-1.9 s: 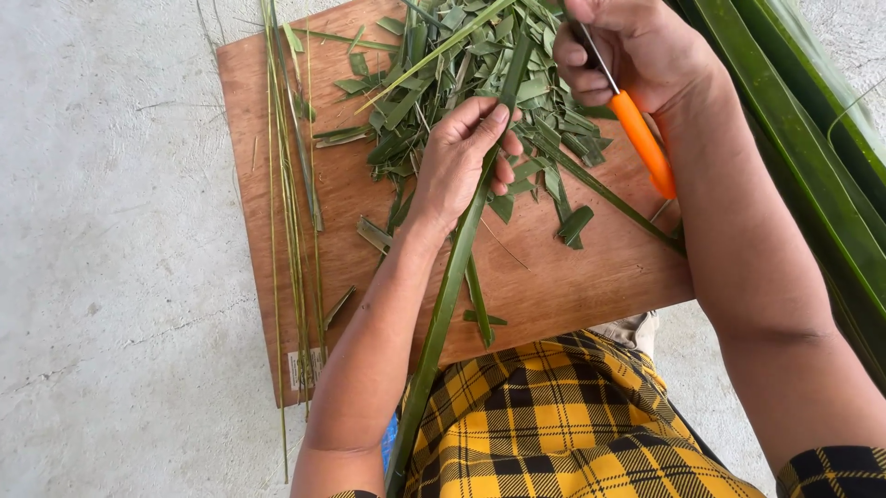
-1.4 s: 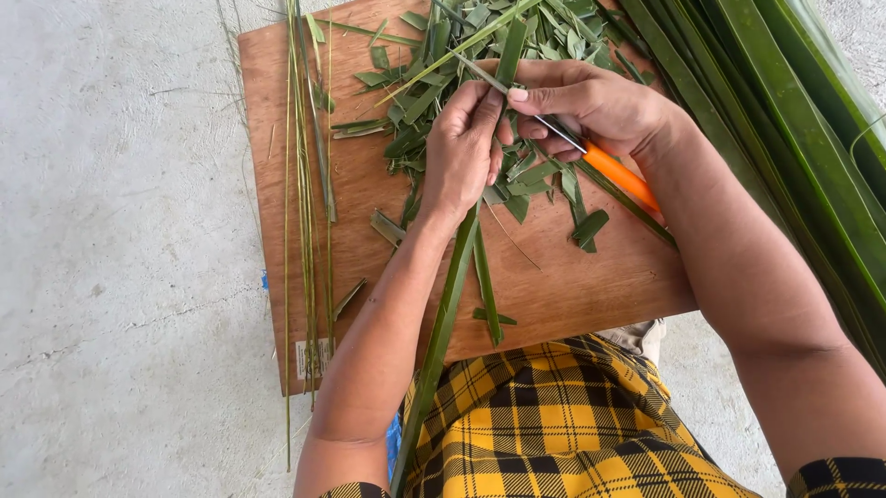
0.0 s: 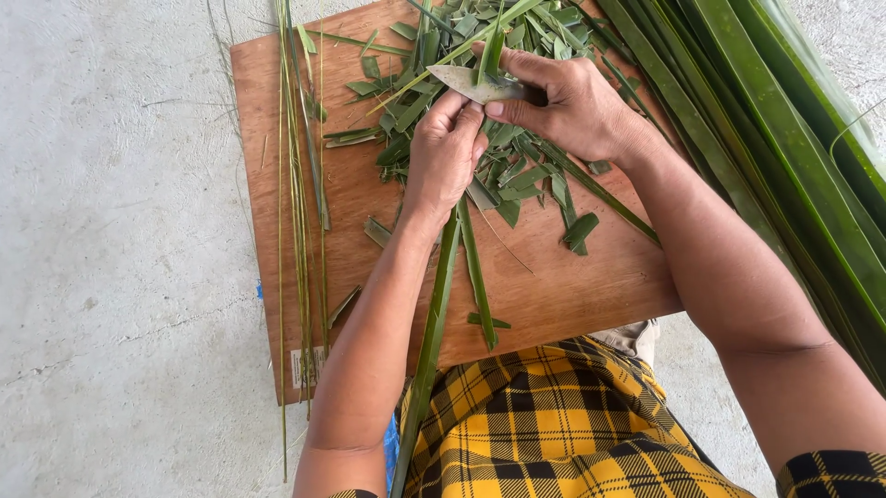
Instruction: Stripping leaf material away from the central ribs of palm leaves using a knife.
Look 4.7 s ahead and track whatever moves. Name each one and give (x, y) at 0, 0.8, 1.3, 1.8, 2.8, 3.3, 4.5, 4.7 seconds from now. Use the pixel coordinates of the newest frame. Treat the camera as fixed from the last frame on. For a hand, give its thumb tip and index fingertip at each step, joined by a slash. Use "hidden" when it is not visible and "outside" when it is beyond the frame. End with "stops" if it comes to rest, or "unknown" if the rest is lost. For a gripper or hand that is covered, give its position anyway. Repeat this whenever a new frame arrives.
orange-handled knife: (537, 97) (540, 93) (531, 97) (536, 92) (624, 91) (608, 103) (556, 128) (557, 124)
left hand: (479, 101)/(495, 101) (476, 95)/(493, 86) (470, 93)/(485, 88) (469, 92)/(481, 82) (472, 95)/(491, 92) (485, 100)/(509, 109) (479, 94)/(495, 112) (467, 94)/(485, 107)
right hand: (492, 114)/(496, 52) (496, 111)/(493, 49) (490, 115)/(506, 47) (490, 111)/(486, 12) (577, 11)/(574, 19) (564, 19)/(542, 16) (513, 93)/(491, 96) (514, 92)/(488, 78)

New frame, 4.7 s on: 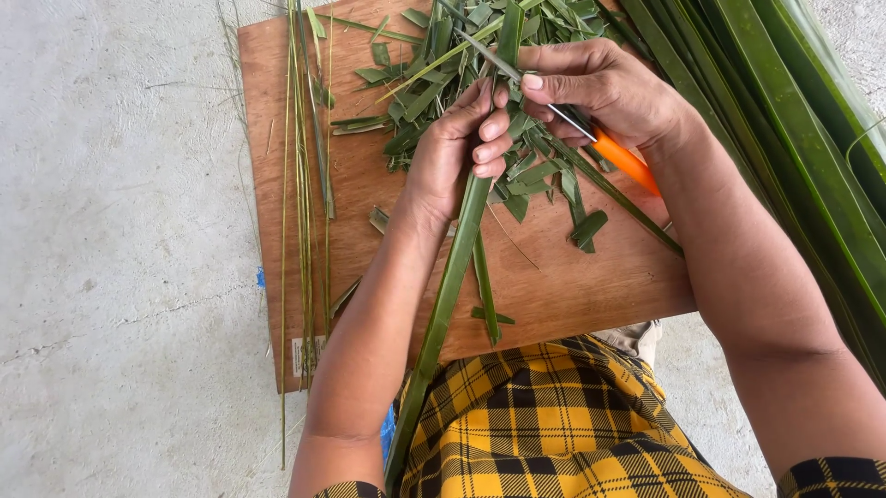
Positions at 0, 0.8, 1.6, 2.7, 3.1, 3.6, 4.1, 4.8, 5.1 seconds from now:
orange-handled knife: (570, 119) (594, 102) (558, 89) (550, 124) (544, 107) (554, 124) (551, 81) (568, 119) (551, 134)
left hand: (480, 86)/(498, 99) (486, 88)/(507, 105) (486, 88)/(493, 115) (497, 95)/(512, 94) (492, 102)/(511, 89) (485, 94)/(495, 108) (497, 93)/(506, 114) (490, 92)/(501, 111) (483, 87)/(497, 100)
right hand: (528, 84)/(502, 69) (550, 47)/(547, 24) (514, 96)/(502, 38) (508, 113)/(499, 97) (507, 107)/(493, 75) (511, 98)/(500, 106) (509, 92)/(502, 32) (529, 87)/(501, 55) (507, 89)/(477, 85)

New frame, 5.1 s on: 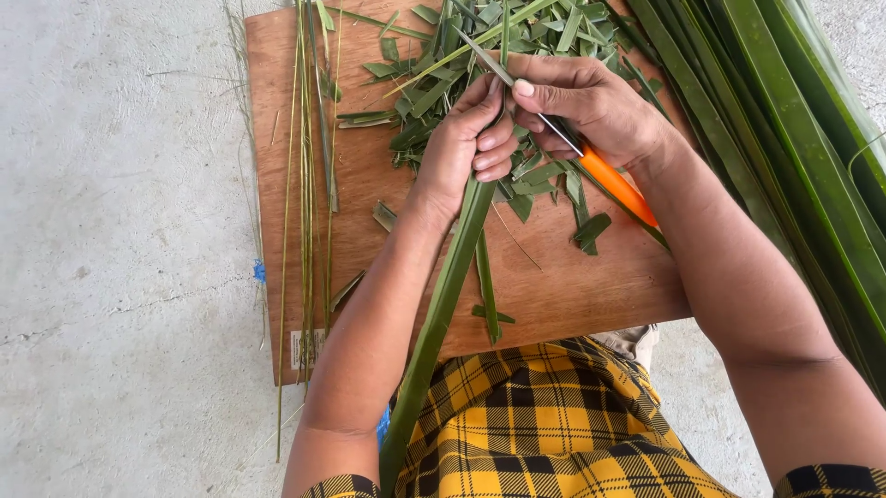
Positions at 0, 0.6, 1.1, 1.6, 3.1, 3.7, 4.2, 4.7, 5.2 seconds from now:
orange-handled knife: (562, 136) (570, 80) (635, 88) (602, 68) (581, 125) (561, 114) (569, 77) (646, 86) (619, 103)
left hand: (494, 87)/(508, 100) (506, 94)/(517, 116) (510, 91)/(528, 111) (529, 104)/(544, 117) (504, 88)/(520, 102) (494, 92)/(512, 95) (501, 93)/(516, 105) (512, 97)/(527, 110) (532, 106)/(550, 111)
right hand: (520, 89)/(489, 84) (529, 74)/(528, 10) (596, 10)/(583, 8) (557, 57)/outside (544, 69)/(538, 86) (520, 89)/(509, 44) (528, 75)/(539, 15) (606, 9)/(594, 18) (576, 43)/(544, 19)

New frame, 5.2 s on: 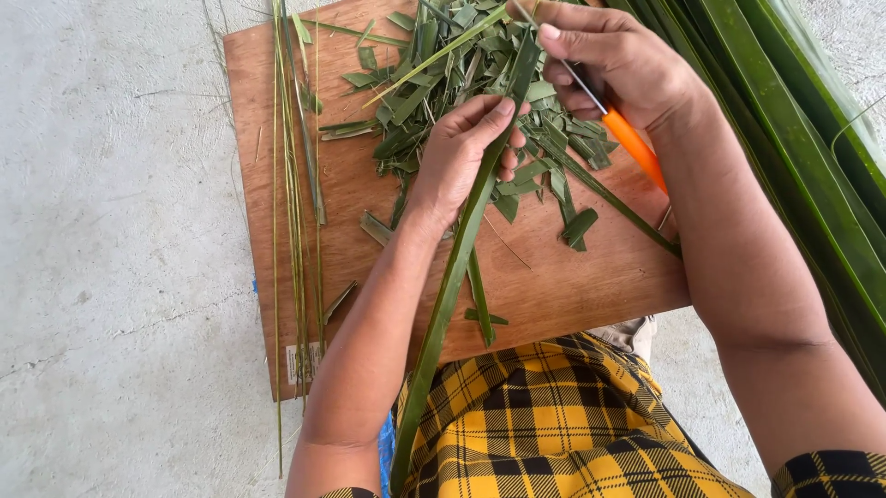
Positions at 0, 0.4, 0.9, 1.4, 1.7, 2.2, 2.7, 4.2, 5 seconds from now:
orange-handled knife: (592, 97) (560, 126) (550, 128) (530, 97) (534, 81) (618, 81) (574, 113) (536, 79) (571, 97)
long green palm leaf: (458, 255) (454, 256) (458, 256) (461, 254) (461, 253) (461, 255) (465, 256) (460, 251) (461, 235)
left hand: (507, 105)/(526, 108) (481, 91)/(500, 103) (471, 89)/(487, 109) (476, 91)/(491, 102) (481, 91)/(493, 110) (478, 93)/(494, 116) (495, 98)/(516, 120) (484, 93)/(497, 106) (460, 86)/(485, 100)
right hand: (544, 40)/(513, 18) (512, 86)/(510, 97) (499, 94)/(471, 89) (491, 95)/(485, 42) (494, 85)/(499, 24) (568, 6)/outside (520, 58)/(493, 37) (490, 102)/(490, 12) (526, 55)/outside

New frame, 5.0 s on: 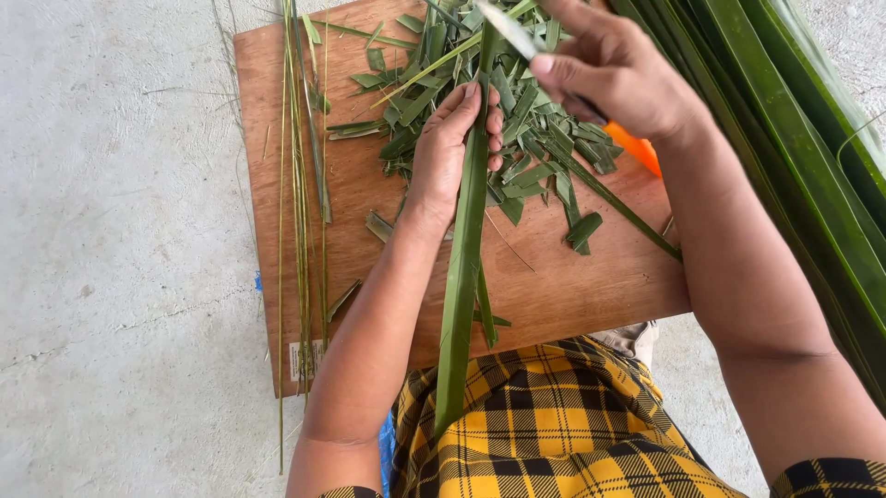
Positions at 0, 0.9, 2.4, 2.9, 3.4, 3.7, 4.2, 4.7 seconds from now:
orange-handled knife: (581, 100) (552, 110) (567, 72) (548, 85) (550, 92) (559, 75) (557, 119) (568, 76)
left hand: (471, 86)/(495, 101) (473, 83)/(494, 100) (506, 100)/(517, 74) (478, 91)/(499, 58) (483, 92)/(502, 56) (488, 97)/(500, 62) (477, 90)/(490, 117) (498, 93)/(507, 121)
right hand: (539, 57)/outside (512, 69)/(502, 25) (530, 95)/outside (510, 110)/outside (508, 118)/outside (520, 93)/outside (517, 100)/(488, 63) (530, 74)/(523, 17)

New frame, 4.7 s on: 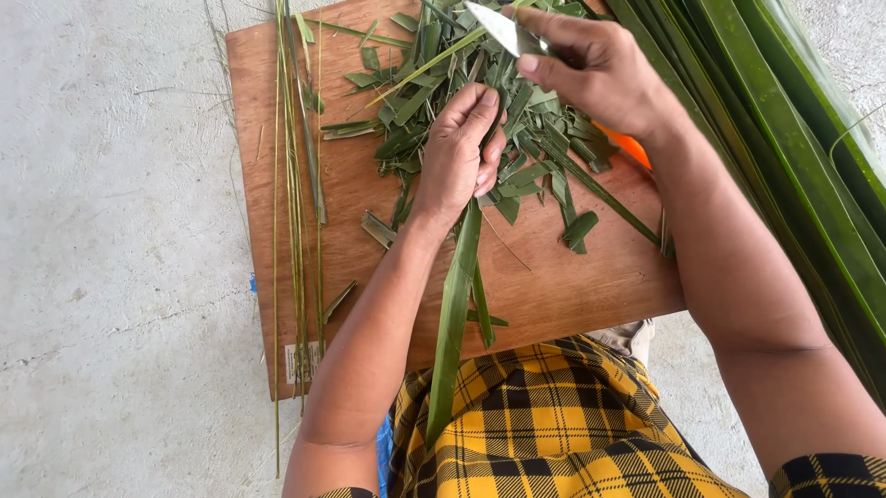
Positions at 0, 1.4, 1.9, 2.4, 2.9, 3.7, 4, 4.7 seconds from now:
orange-handled knife: (561, 76) (607, 91) (546, 136) (531, 86) (610, 92) (540, 93) (538, 92) (572, 55)
long green palm leaf: (465, 243) (468, 240) (462, 234) (457, 241) (459, 240) (452, 244) (445, 245) (455, 249)
left hand: (491, 93)/(500, 121) (487, 97)/(499, 121) (462, 86)/(480, 111) (477, 98)/(481, 119) (480, 94)/(493, 124) (487, 102)/(502, 106) (483, 97)/(503, 103) (503, 100)/(512, 120)
right hand: (522, 74)/(516, 17) (560, 9)/(552, 24) (500, 89)/(464, 63) (497, 89)/(493, 38) (550, 23)/(546, 27) (506, 112)/(488, 71) (499, 113)/(492, 68) (534, 52)/(539, 9)

